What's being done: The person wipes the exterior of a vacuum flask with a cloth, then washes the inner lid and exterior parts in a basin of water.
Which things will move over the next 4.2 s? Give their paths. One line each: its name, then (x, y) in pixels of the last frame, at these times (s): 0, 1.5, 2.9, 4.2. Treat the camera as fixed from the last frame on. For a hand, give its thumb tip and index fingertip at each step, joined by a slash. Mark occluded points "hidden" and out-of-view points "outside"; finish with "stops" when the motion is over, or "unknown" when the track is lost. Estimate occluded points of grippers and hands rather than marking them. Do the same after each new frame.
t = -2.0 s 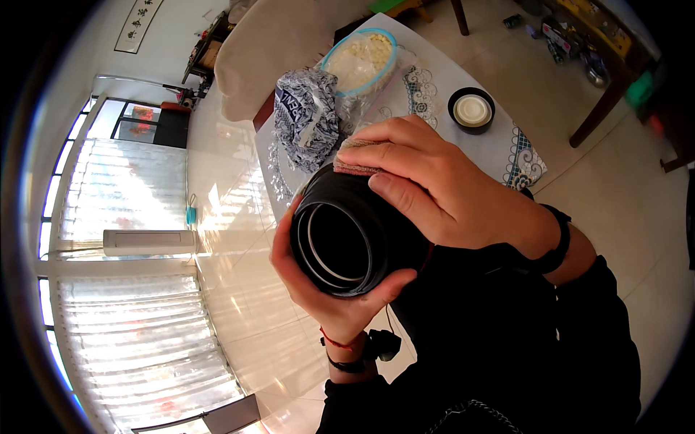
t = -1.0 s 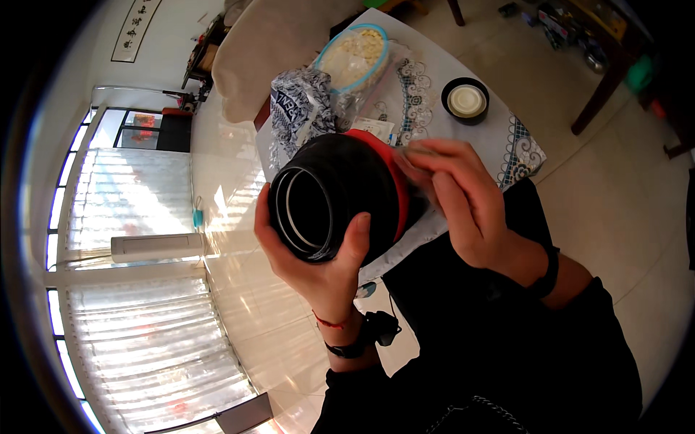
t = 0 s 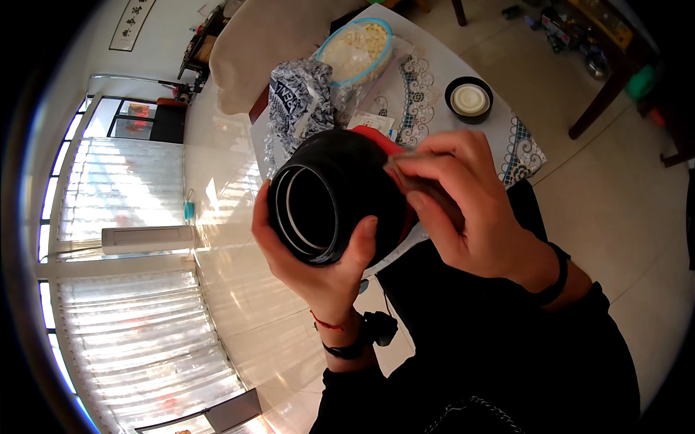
black vacuum flask with red bands: (350, 193) (370, 194) (368, 201) (356, 198)
pinkish-brown wiping cloth: (418, 182) (378, 113) (378, 121) (385, 140)
left hand: (375, 219)/(266, 185) (390, 229)/(276, 184) (387, 241)/(271, 197) (348, 227)/(255, 201)
right hand: (420, 193)/(410, 168) (381, 126)/(376, 115) (383, 153)/(378, 130) (400, 147)/(380, 141)

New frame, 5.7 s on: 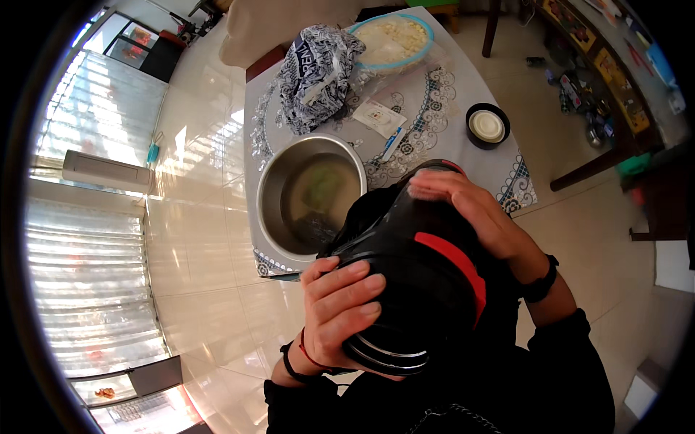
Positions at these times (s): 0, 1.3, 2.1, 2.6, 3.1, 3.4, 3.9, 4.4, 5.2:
black vacuum flask with red bands: (413, 260) (441, 259) (429, 251) (441, 205) (441, 172) (434, 147) (410, 155) (402, 165) (429, 176)
pinkish-brown wiping cloth: (426, 193) (431, 172) (447, 164) (443, 160) (446, 169) (439, 185) (462, 155) (466, 161) (485, 148)
left hand: (413, 371)/(377, 309) (428, 349)/(438, 346) (389, 350)/(338, 313) (426, 311)/(297, 180) (416, 181)/(317, 102) (430, 101)/(344, 64) (365, 138)/(307, 96) (365, 169)/(356, 158) (290, 174)/(365, 147)
right hand: (459, 194)/(423, 181) (444, 167)/(429, 170) (453, 184)/(438, 168) (453, 180)/(451, 160) (443, 186)/(450, 166) (452, 177)/(449, 157) (478, 145)/(460, 122) (469, 152)/(468, 104) (493, 151)/(492, 105)

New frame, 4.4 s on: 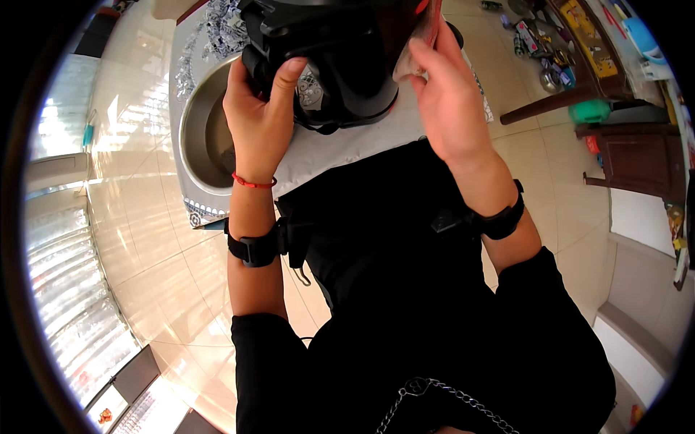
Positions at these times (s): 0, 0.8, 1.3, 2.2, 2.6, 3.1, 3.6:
black vacuum flask with red bands: (339, 54) (372, 53) (374, 45) outside outside outside outside
pinkish-brown wiping cloth: (418, 49) (441, 37) (445, 39) (390, 3) outside (404, 65) (424, 29)
left hand: (292, 58)/(283, 52) (201, 70)/(292, 26) (233, 57)/(297, 30) outside/(353, 16) outside/(339, 10) outside outside
right hand: (423, 32)/outside (452, 36)/outside (447, 42)/(443, 13) (378, 54)/(367, 8) (369, 27)/outside (415, 106)/(393, 93) (416, 61)/(438, 22)

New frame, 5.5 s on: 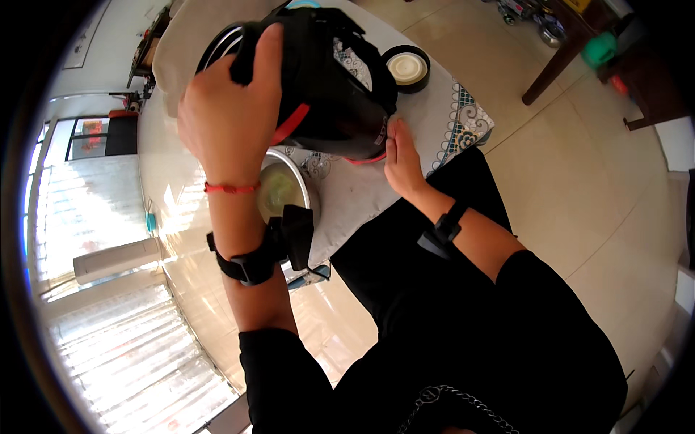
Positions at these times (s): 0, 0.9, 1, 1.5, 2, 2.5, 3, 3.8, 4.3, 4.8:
black vacuum flask with red bands: (320, 98) (277, 134) (277, 138) (271, 118) (275, 113) (275, 105) (278, 104) (293, 94) stops
pinkish-brown wiping cloth: (392, 126) (313, 192) (332, 182) (357, 93) (350, 84) (362, 118) (362, 122) (359, 137) (359, 137) (371, 125)
left hand: (270, 44)/(232, 85) (175, 132)/(184, 157) (175, 129)/(181, 156) (174, 92)/(173, 124) (176, 80)/(174, 109) (170, 72)/(161, 85) (175, 77)/(161, 96) (202, 23)/(180, 45) (209, 17)/(187, 38) (201, 26)/(186, 45)
right hand: (386, 144)/(385, 130) (325, 175)/(320, 177) (357, 160)/(351, 175) (360, 111)/(354, 98) (355, 91)/(345, 87) (365, 136)/(360, 115) (368, 143)/(356, 122) (353, 160)/(339, 144) (354, 157)/(344, 141) (379, 149)/(356, 140)

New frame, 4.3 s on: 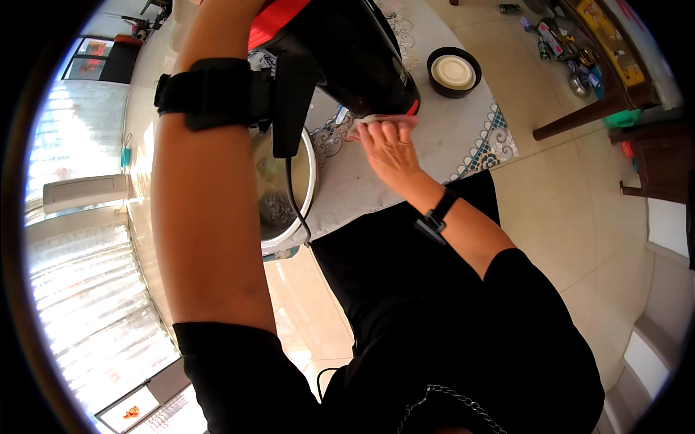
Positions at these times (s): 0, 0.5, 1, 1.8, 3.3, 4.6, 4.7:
black vacuum flask with red bands: (345, 52) (347, 56) (344, 56) (340, 49) (298, 77) (298, 78) (305, 74)
pinkish-brown wiping cloth: (382, 123) (401, 116) (408, 110) (405, 93) (413, 84) (421, 95) (426, 94)
left hand: outside outside outside outside (204, 21)/(180, 49) (203, 18)/(178, 37) (210, 5)/(185, 37)
right hand: (371, 143)/(365, 122) (400, 142)/(380, 125) (411, 129)/(399, 113) (393, 115)/(408, 91) (413, 106)/(414, 92) (426, 113)/(445, 84) (426, 112)/(445, 83)

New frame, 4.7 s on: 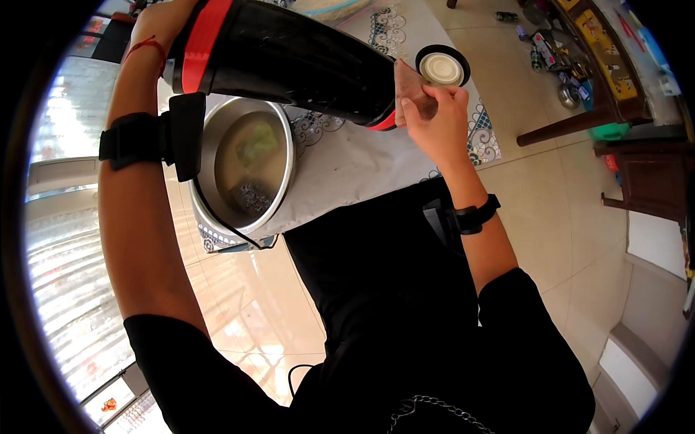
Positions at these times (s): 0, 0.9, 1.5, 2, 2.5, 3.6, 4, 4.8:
black vacuum flask with red bands: (289, 60) (290, 63) (287, 59) (287, 61) (283, 63) (282, 63) (306, 61) (301, 60)
pinkish-brown wiping cloth: (410, 88) (411, 81) (403, 93) (406, 78) (407, 88) (415, 81) (418, 108) (397, 87)
left hand: outside/(175, 15) outside/(167, 20) outside/(168, 19) outside/(166, 27) outside/(158, 30) outside/(156, 27) outside outside/(182, 3)
right hand: (409, 106)/(431, 79) (402, 83)/(411, 70) (392, 110)/(415, 77) (406, 83)/(411, 70) (409, 89)/(403, 84) (411, 84)/(414, 81) (416, 100)/(417, 98) (396, 99)/(409, 67)

